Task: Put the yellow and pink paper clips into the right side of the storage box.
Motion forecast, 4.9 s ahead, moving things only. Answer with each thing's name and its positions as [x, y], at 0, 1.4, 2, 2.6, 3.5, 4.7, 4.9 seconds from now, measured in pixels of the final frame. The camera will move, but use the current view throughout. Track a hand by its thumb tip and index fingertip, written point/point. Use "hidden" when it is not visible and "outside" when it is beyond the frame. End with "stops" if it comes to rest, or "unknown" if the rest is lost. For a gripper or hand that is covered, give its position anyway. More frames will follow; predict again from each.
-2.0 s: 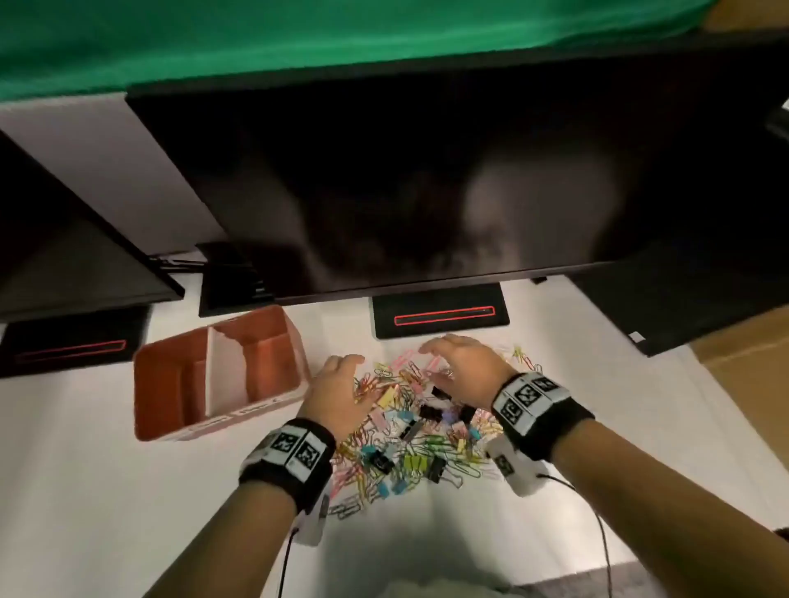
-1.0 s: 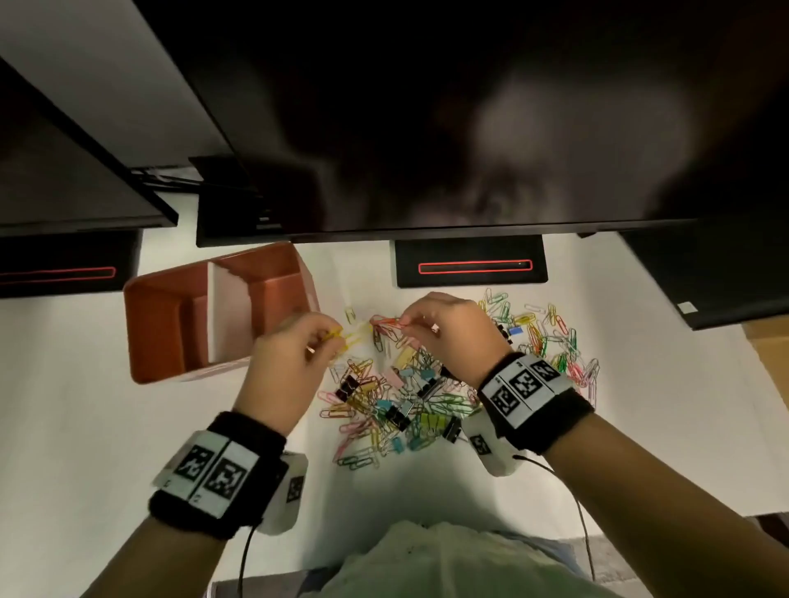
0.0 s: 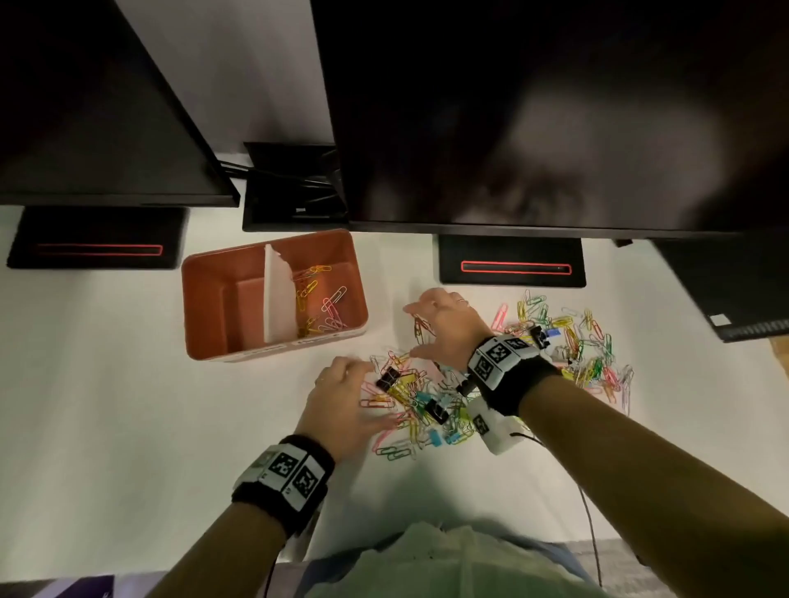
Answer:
left hand: [401, 414]/[377, 365] [322, 333]/[316, 298] [364, 378]/[374, 368] [354, 385]/[356, 384] [387, 414]/[391, 412] [383, 409]/[389, 407] [381, 411]/[391, 410]
right hand: [409, 351]/[407, 308] [332, 279]/[329, 253] [408, 364]/[379, 355] [422, 346]/[409, 349] [423, 381]/[407, 366] [428, 367]/[412, 367] [426, 370]/[416, 367]

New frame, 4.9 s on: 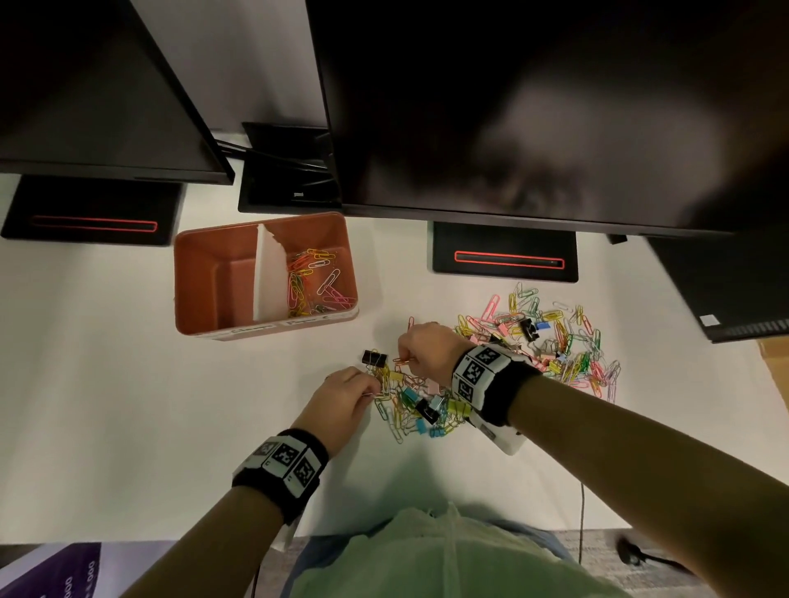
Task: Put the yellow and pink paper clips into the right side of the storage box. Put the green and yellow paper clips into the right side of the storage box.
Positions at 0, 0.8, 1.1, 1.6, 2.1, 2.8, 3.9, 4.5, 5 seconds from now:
black binder clip: [374, 359] [374, 359] [377, 363] [329, 346] stops
bunch of yellow paper clips: hidden hidden hidden hidden [382, 378] [325, 291] hidden hidden hidden
bunch of green and yellow paper clips: hidden hidden hidden hidden hidden hidden [383, 376] [386, 377] [400, 412]
left hand: [368, 395]/[377, 394] [363, 364]/[372, 331] [370, 365]/[390, 360] [369, 405]/[378, 361] [376, 377]/[377, 374] [318, 300]/[318, 295] [369, 382]/[374, 379] [384, 375]/[384, 375] [397, 425]/[406, 416]
right hand: [413, 357]/[404, 354] [412, 309]/[399, 289] [429, 350]/[404, 330] [432, 374]/[412, 355] [420, 355]/[411, 355] [350, 272]/[341, 268] [428, 344]/[425, 346] [415, 359]/[414, 357] [420, 368]/[418, 364]

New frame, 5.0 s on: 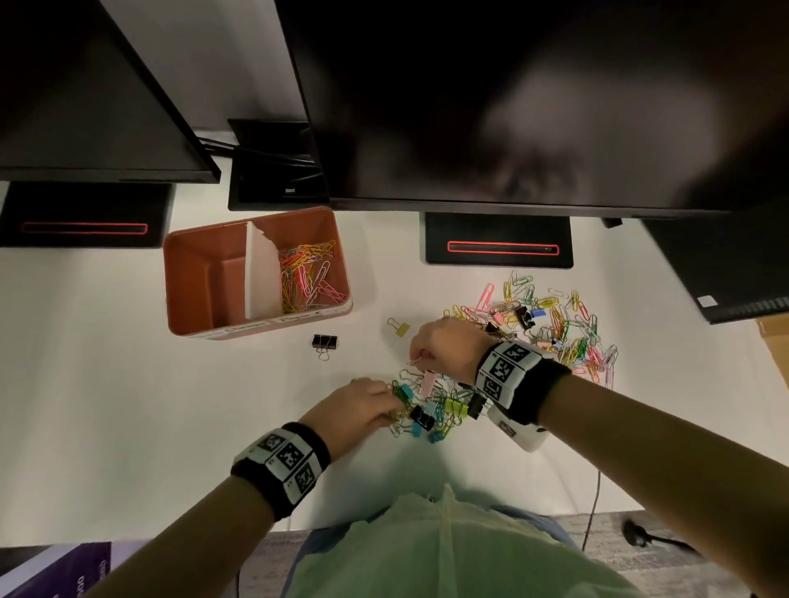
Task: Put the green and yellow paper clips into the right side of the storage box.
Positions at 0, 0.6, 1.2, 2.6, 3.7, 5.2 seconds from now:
bunch of green and yellow paper clips: [397, 404] [374, 370] [372, 363] hidden hidden hidden
left hand: [394, 417]/[403, 408] [374, 378]/[375, 363] [370, 365]/[366, 361] [321, 386]/[322, 383] [358, 376]/[357, 374] [402, 412]/[400, 407]
right hand: [416, 360]/[414, 356] [423, 357]/[419, 360] [404, 321]/[399, 319] [378, 338]/[373, 343] [411, 359]/[410, 361] [455, 328]/[458, 330]

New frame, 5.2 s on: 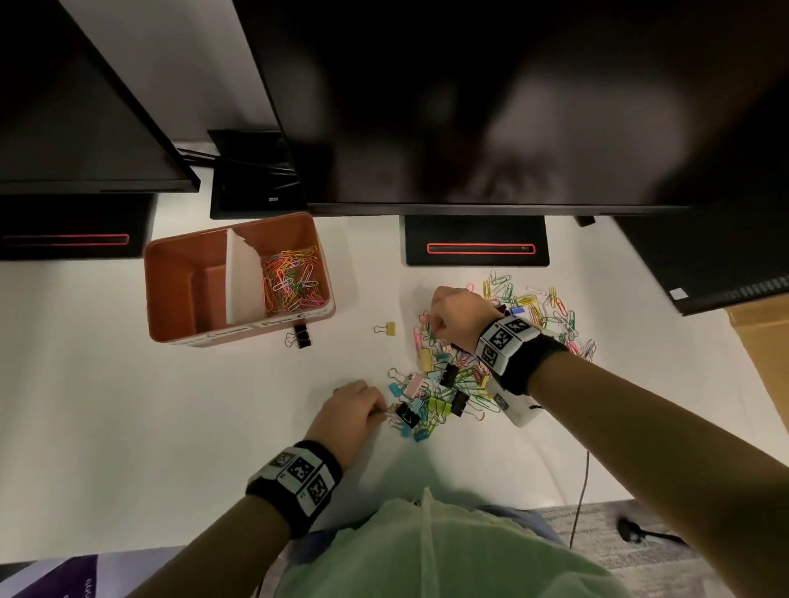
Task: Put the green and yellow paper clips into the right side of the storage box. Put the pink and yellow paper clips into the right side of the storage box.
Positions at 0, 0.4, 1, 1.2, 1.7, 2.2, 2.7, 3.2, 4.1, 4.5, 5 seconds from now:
bunch of green and yellow paper clips: hidden [413, 317] [416, 316] [411, 317] [410, 320] [411, 326] [292, 253] hidden hidden hidden hidden
left hand: [387, 412]/[384, 408] [359, 379]/[362, 376] [370, 389]/[374, 378] [372, 380]/[369, 378] [367, 377]/[367, 377] [366, 374]/[367, 373] [280, 276]/[267, 257] [351, 384]/[342, 370] [396, 356]/[407, 330] [410, 341]/[408, 336] [408, 342]/[408, 342]
right hand: [437, 328]/[439, 330] [430, 321]/[422, 316] [432, 312]/[417, 297] [423, 320]/[415, 316] [425, 321]/[412, 309] [419, 324]/[417, 321] [304, 253]/[301, 248] [409, 302]/[402, 281] [425, 331]/[420, 339] [428, 325]/[423, 330] [478, 303]/[473, 305]

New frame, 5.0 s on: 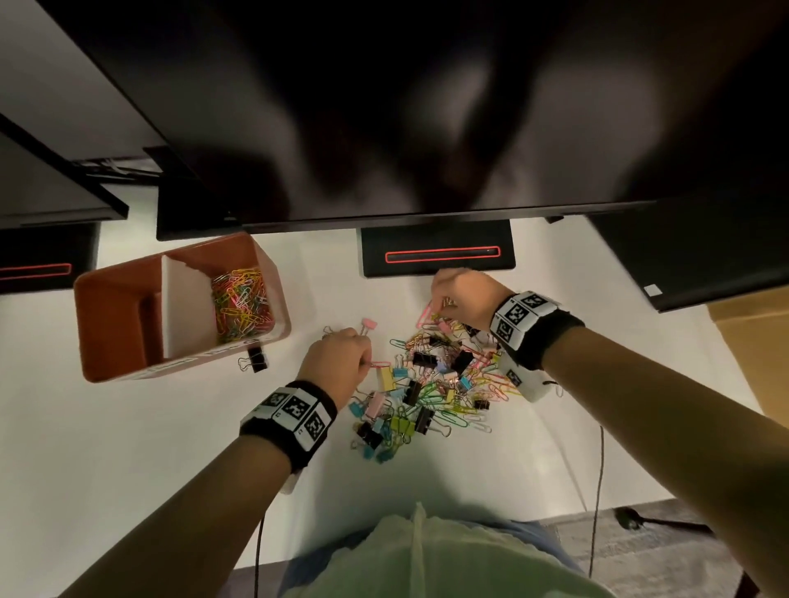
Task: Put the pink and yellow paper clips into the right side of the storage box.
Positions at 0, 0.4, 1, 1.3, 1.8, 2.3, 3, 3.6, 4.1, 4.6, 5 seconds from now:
black binder clip: [369, 435] [369, 435] [369, 435] [369, 435] [369, 435] [369, 435] [340, 377] [321, 364] [304, 353] stops
large pink binder clip: [374, 404] [374, 404] [374, 404] [374, 404] [374, 404] [374, 404] [350, 365] [330, 332] stops
bunch of pink and yellow paper clips: [429, 313] [420, 322] [415, 336] [416, 313] [233, 280] hidden hidden hidden hidden hidden hidden
bunch of pink paper clips: [377, 365] [385, 352] [390, 345] [379, 332] [210, 300] hidden hidden hidden hidden hidden hidden
left hand: [367, 359]/[368, 359] [375, 360]/[385, 348] [384, 341]/[383, 341] [373, 337]/[374, 334] [211, 314]/[200, 295] [285, 389]/[283, 362] [348, 388]/[354, 361] [347, 393]/[351, 350] [366, 385]/[369, 364] [369, 378]/[364, 373] [366, 379]/[366, 375]
right hand: [440, 313]/[436, 315] [427, 326]/[414, 306] [426, 329]/[422, 324] [423, 311]/[420, 307] [239, 290]/[244, 278] [320, 334]/[318, 317] [399, 348]/[386, 317] [443, 407]/[424, 361] [427, 378]/[405, 346] [419, 374]/[412, 373] [411, 384]/[407, 382]

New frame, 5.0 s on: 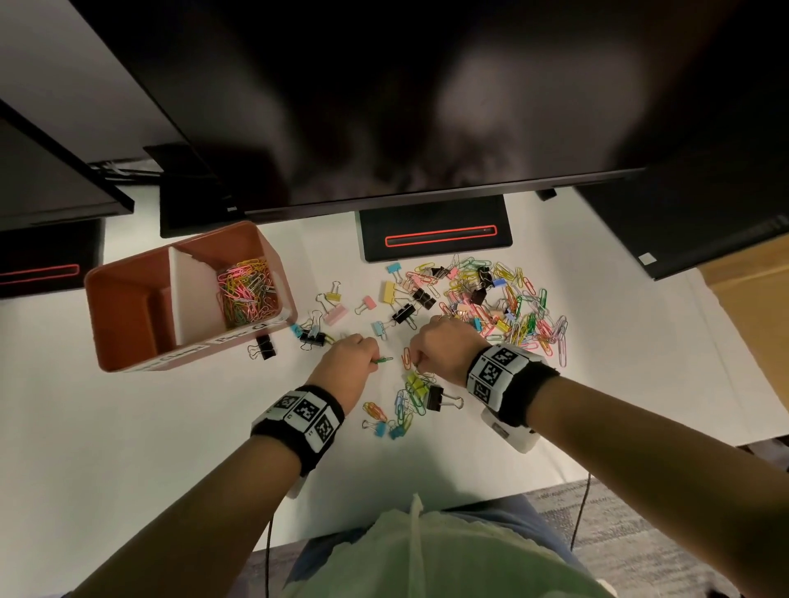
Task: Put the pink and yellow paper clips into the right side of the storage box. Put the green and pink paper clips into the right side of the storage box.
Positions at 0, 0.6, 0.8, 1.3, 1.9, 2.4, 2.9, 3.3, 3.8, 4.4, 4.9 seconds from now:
black binder clip: [313, 338] [313, 338] [314, 338] [317, 340] [285, 358] stops
bunch of green and pink paper clips: [383, 360] [224, 276] hidden hidden hidden hidden hidden hidden hidden hidden hidden
left hand: [373, 360]/[373, 356] [225, 287]/[221, 277] [218, 282]/[211, 268] [323, 358]/[316, 326] [265, 368]/[274, 355] [313, 378]/[320, 368] [354, 366]/[354, 360] [374, 354]/[370, 352] [380, 337]/[383, 320] [377, 345]/[379, 324] [382, 354]/[380, 354]
right hand: [418, 362]/[414, 360] [292, 283]/[291, 281] [212, 269]/[211, 245] [353, 359]/[333, 336] [391, 366]/[370, 352] [420, 368]/[399, 353] [435, 343]/[429, 347] [408, 320]/[411, 308] [434, 351]/[415, 338] [431, 355]/[425, 353] [436, 355]/[428, 355]

